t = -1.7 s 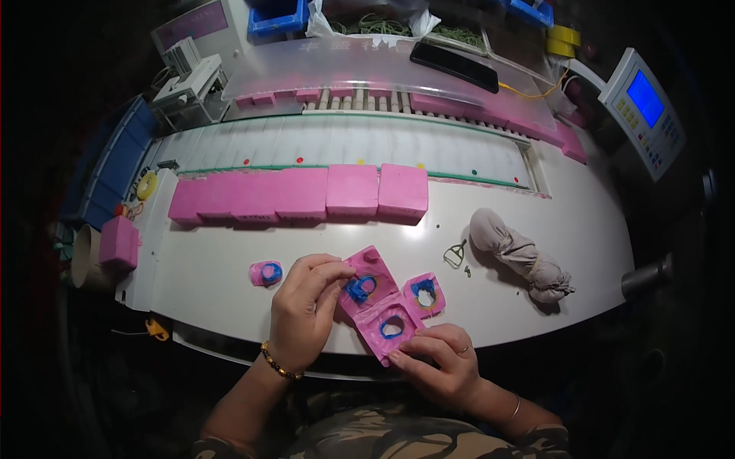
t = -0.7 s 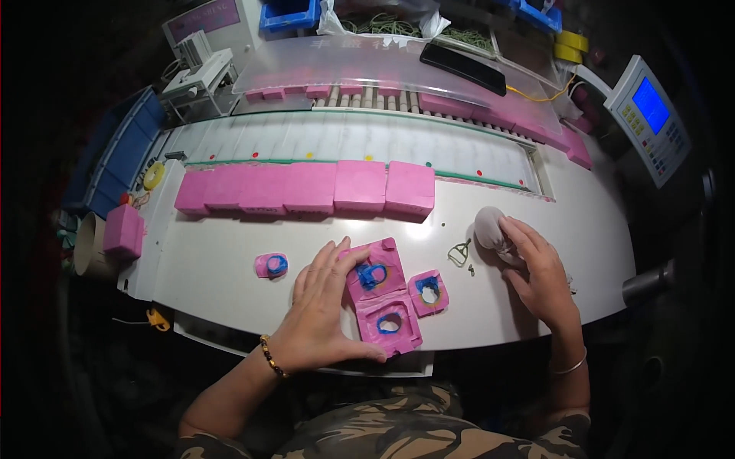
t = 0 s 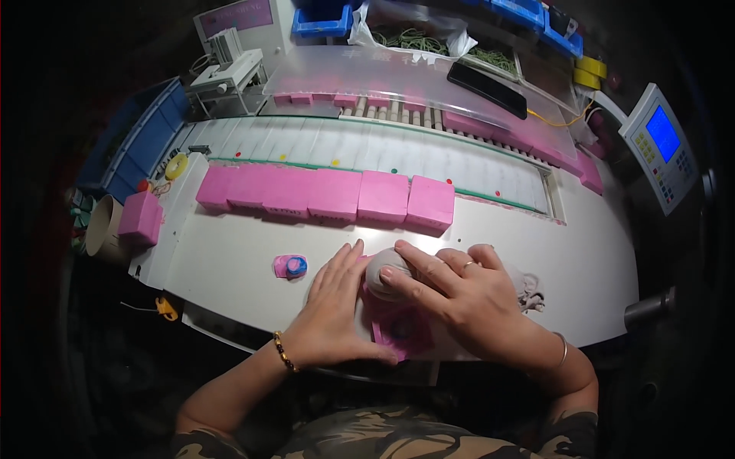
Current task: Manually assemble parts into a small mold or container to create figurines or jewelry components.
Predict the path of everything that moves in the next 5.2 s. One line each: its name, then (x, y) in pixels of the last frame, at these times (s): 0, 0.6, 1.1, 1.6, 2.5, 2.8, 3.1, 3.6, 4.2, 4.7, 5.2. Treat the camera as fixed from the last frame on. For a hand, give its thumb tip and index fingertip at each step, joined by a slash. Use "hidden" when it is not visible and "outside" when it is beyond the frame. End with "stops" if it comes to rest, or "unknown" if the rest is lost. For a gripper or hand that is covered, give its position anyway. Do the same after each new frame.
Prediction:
pink hinged rubber mold: (396, 319) (392, 305) (392, 304) (400, 314) (389, 305) (391, 304) (390, 304) (393, 304) (385, 278) (383, 273) (388, 277)
gray tied cloth powder bag: (442, 281) (492, 260) (532, 270) stops
small pink and blue mold plug: (289, 266) (289, 266) (289, 266) (278, 267) (554, 201) (506, 222) (509, 235) (510, 238) (451, 284) (403, 292) (395, 301)
left hand: (390, 356)/(365, 253) (393, 360)/(371, 254) (394, 356)/(369, 253) (395, 367)/(381, 286) (390, 364)/(361, 254) (392, 363)/(365, 254) (390, 364)/(363, 254) (391, 363)/(365, 253) (360, 274)/(368, 260) (376, 285)/(368, 265) (383, 297)/(378, 271)
right hand: (427, 304)/(395, 269) (486, 273)/(462, 241) (448, 267)/(429, 224) (289, 268)/(289, 251) (541, 208)/(547, 205) (508, 227)/(513, 222) (521, 232)/(521, 226) (518, 221)/(521, 231) (468, 286)/(464, 275) (409, 298)/(420, 285) (398, 299)/(417, 270)

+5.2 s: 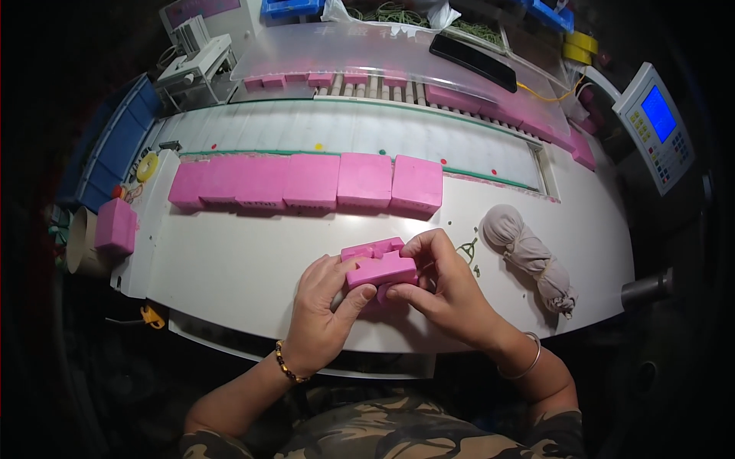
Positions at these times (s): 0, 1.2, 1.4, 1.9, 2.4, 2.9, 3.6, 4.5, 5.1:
pink hinged rubber mold: (378, 269) (373, 275) (373, 268) (382, 306) (407, 352) (389, 369) (375, 347) (375, 349) (356, 352)
small pink and blue mold plug: (387, 295) (381, 289) (384, 274) hidden hidden hidden hidden (369, 330) (346, 332)
left hand: (374, 291)/(367, 263) (360, 268)/(365, 248) (376, 295)/(332, 224) (395, 336)/(379, 276) (363, 338)/(408, 315) (396, 376)/(390, 336) (361, 322)/(369, 312) (341, 305)/(362, 305) (313, 310)/(334, 307)
right hand: (391, 291)/(408, 259) (377, 293)/(398, 268) (391, 267)/(398, 272) (393, 322)/(395, 311) (402, 349)/(408, 324) (394, 359)/(400, 339) (362, 385)/(389, 315) (396, 314)/(395, 269) (387, 324)/(382, 306)

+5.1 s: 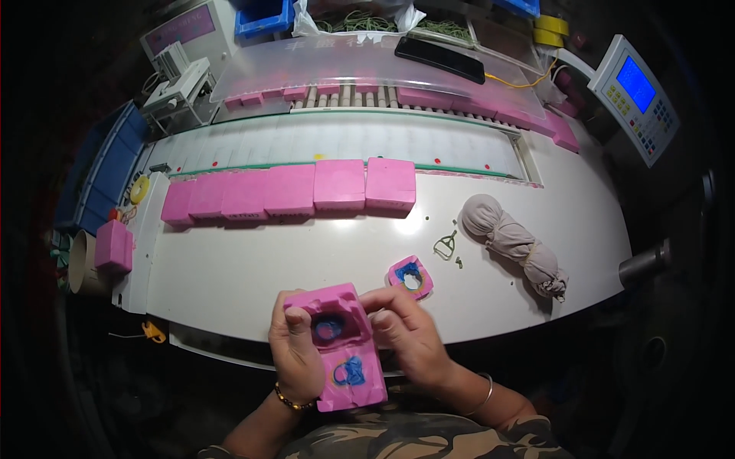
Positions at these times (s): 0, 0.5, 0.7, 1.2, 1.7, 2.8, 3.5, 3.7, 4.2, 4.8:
pink hinged rubber mold: (339, 348) (332, 327) (339, 329) (372, 338) (368, 336) (381, 337) (391, 328) (388, 308) (389, 320) (386, 321)
small pink and blue mold plug: (327, 329) (323, 308) (331, 308) hidden hidden hidden hidden hidden (383, 300) (378, 300)
pink and blue mold insert with hole: (410, 279) (401, 284) (406, 293) (374, 321) (365, 319) (398, 327) (407, 326) (413, 327) (422, 351) (399, 306)
left hand: (292, 308)/(316, 307) (290, 276)/(313, 296) (302, 276)/(325, 296) (345, 282)/(360, 296) (316, 273)/(356, 278) (400, 361)/(400, 314) (377, 328)/(393, 317) (385, 325)/(399, 306) (403, 361)/(400, 276) (399, 365)/(397, 273)
right hand: (368, 320)/(362, 303) (397, 302)/(416, 267) (406, 306)/(415, 276) (382, 331)/(379, 294) (373, 324)/(380, 295) (400, 316)/(400, 296) (423, 329)/(420, 314) (419, 350)/(405, 342) (429, 348)/(424, 334) (414, 311)/(407, 288)

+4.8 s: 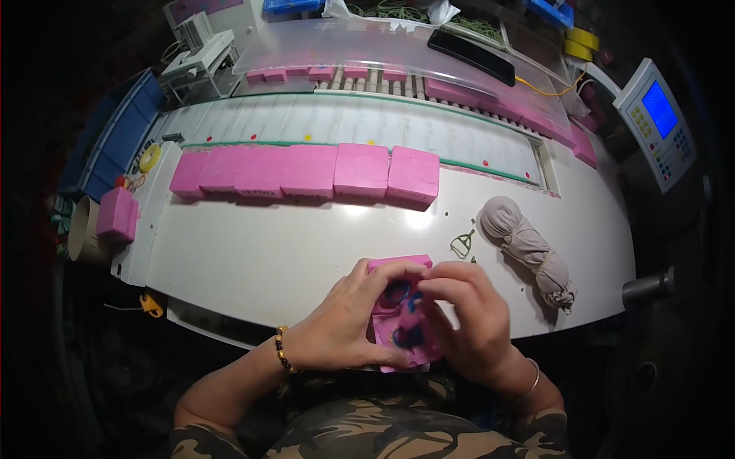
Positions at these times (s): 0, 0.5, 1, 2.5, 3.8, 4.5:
pink hinged rubber mold: (400, 316) (405, 318) (407, 316) (419, 332) (406, 331) (405, 329)
pink and blue mold insert with hole: (418, 302) (398, 307) (402, 298) (418, 326) (410, 319) (404, 325)
left hand: (408, 362)/(417, 266) (410, 361)/(419, 267) (413, 349)/(419, 271) (409, 321)/(407, 289) (398, 327)/(396, 293) (381, 326)/(386, 296)
right hand: (429, 308)/(428, 284) (411, 306)/(433, 253) (412, 298)/(418, 259) (420, 329)/(423, 298) (423, 329)/(423, 298) (433, 366)/(449, 300)

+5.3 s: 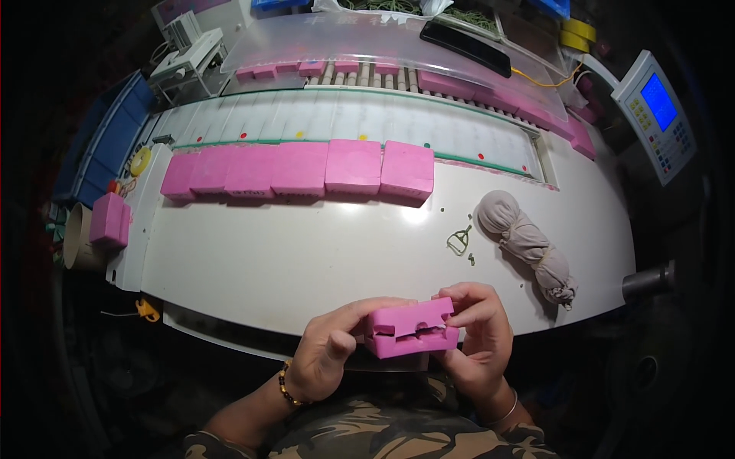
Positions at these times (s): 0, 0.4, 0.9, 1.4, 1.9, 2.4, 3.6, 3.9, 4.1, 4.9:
pink hinged rubber mold: (412, 328) (409, 324) (417, 315) (425, 288) (421, 310) (436, 269) (243, 77) (236, 58) stops
left hand: (371, 350)/(396, 299) (394, 339)/(393, 295) (410, 349)/(404, 295) (392, 321)/(378, 273) (393, 330)/(395, 285) (421, 310)/(399, 260) (290, 150)/(273, 118) (334, 300)/(337, 247) (318, 305)/(327, 258) (312, 298)/(324, 257)
right hand: (428, 345)/(453, 320) (409, 357)/(433, 300) (427, 346)/(431, 294) (435, 301)/(426, 273) (411, 339)/(416, 290) (430, 274)/(430, 246) (560, 246)/(557, 230) (614, 197)/(614, 184) (625, 172)/(631, 166) (642, 161)/(647, 158)

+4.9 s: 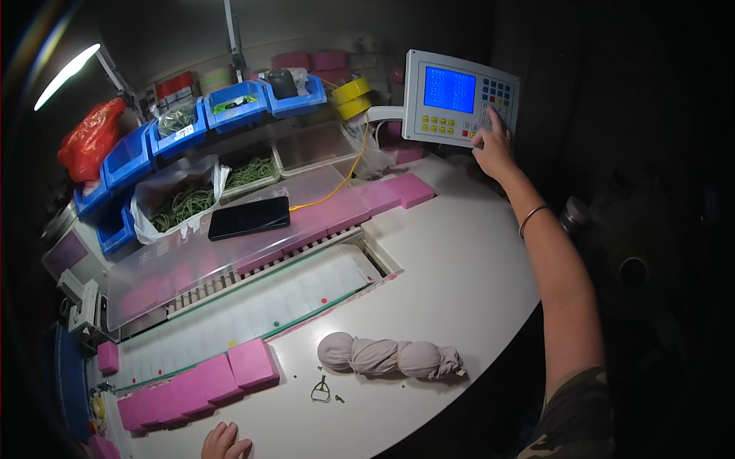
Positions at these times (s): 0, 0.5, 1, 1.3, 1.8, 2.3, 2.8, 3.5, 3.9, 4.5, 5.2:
row of three pink mold blocks: (390, 195) (390, 195) (390, 195) (390, 195) (390, 195) (383, 197) (405, 215) (452, 277) (441, 296) stops
pink rubber mold block: (254, 364) (254, 364) (254, 364) (254, 364) (254, 364) (254, 364) (254, 364) (254, 364) (255, 363) outside outside
left hand: outside/(246, 441) outside/(243, 442) outside/(245, 444) (256, 450)/(240, 418) (356, 276)/(346, 245) (359, 226)/(335, 202) (394, 253)/(375, 227) (429, 321)/(401, 279) (272, 377)/(244, 329) (300, 458)/(272, 441) outside
right hand: (474, 151)/(477, 145) (479, 148)/(473, 134) (425, 224)/(420, 215) (435, 230)/(444, 213) (418, 213)/(425, 202) (410, 184)/(416, 175) (438, 195)/(439, 190) (487, 250)/(491, 238) (481, 277)/(482, 258) outside/(303, 400) outside/(307, 426)

